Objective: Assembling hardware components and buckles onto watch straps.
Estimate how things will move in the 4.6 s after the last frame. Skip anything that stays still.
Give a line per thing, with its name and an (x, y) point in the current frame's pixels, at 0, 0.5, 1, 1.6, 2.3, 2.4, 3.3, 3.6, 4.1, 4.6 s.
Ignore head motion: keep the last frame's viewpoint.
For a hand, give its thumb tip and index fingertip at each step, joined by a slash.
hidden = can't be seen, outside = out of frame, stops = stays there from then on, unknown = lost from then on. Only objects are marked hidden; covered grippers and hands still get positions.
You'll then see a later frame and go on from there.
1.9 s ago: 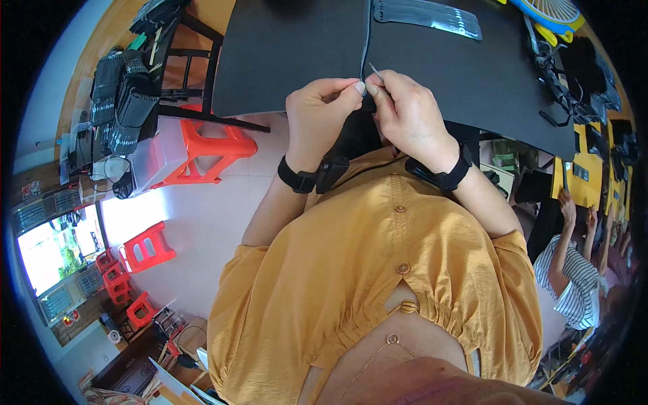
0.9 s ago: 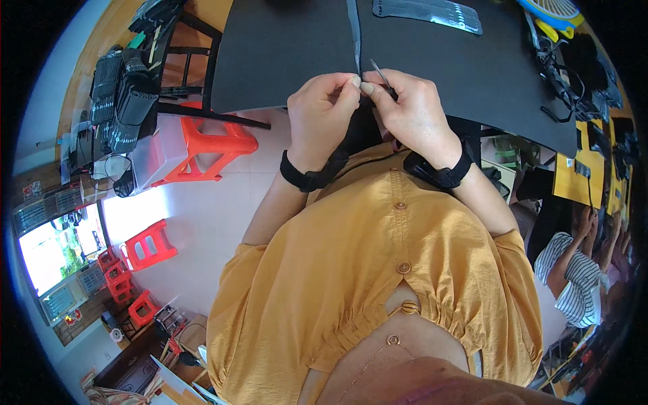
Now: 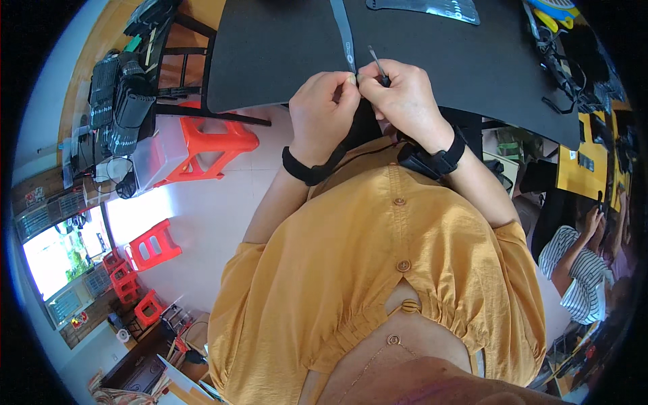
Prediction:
dark gray watch strap: (346, 36) (347, 35) (352, 32) (347, 39) (361, 43) (364, 45) (358, 61) (364, 69) (360, 58) (357, 87)
small yellow-handled screwdriver: (385, 79) (388, 76) (391, 76) (390, 79) (373, 78) (375, 84) (385, 100) (393, 100) (393, 102) (403, 111)
left hand: (352, 81)/(349, 77) (352, 77)/(348, 73) (354, 79)/(350, 69) (347, 78)/(341, 70) (349, 80)/(353, 78) (347, 83)/(352, 82) (358, 117)/(352, 127) (353, 108)/(353, 121) (349, 100)/(351, 110) (330, 112)/(329, 121)
right hand: (363, 78)/(362, 83) (364, 75)/(362, 81) (365, 75)/(363, 77) (361, 73)/(368, 81) (363, 81)/(371, 82) (363, 87)/(371, 87) (360, 106)/(375, 121) (366, 104)/(380, 126) (360, 104)/(380, 125) (374, 126)/(394, 133)

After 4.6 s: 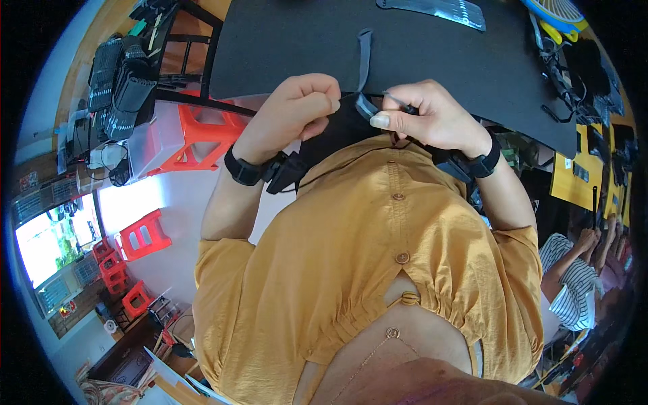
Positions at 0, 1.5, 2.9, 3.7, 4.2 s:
dark gray watch strap: (362, 81) (336, 60) (359, 75) (351, 83) (359, 78)
small yellow-handled screwdriver: (407, 107) (334, 101) (343, 104) (356, 86) (365, 92)
left hand: (335, 103)/(334, 112) (306, 106)/(315, 106) (306, 106)/(308, 110) (314, 103)/(312, 105) (314, 82)/(326, 101)
right hand: (377, 121)/(397, 129) (330, 103)/(314, 87) (326, 105)/(317, 99) (326, 84)/(328, 84) (333, 88)/(331, 80)

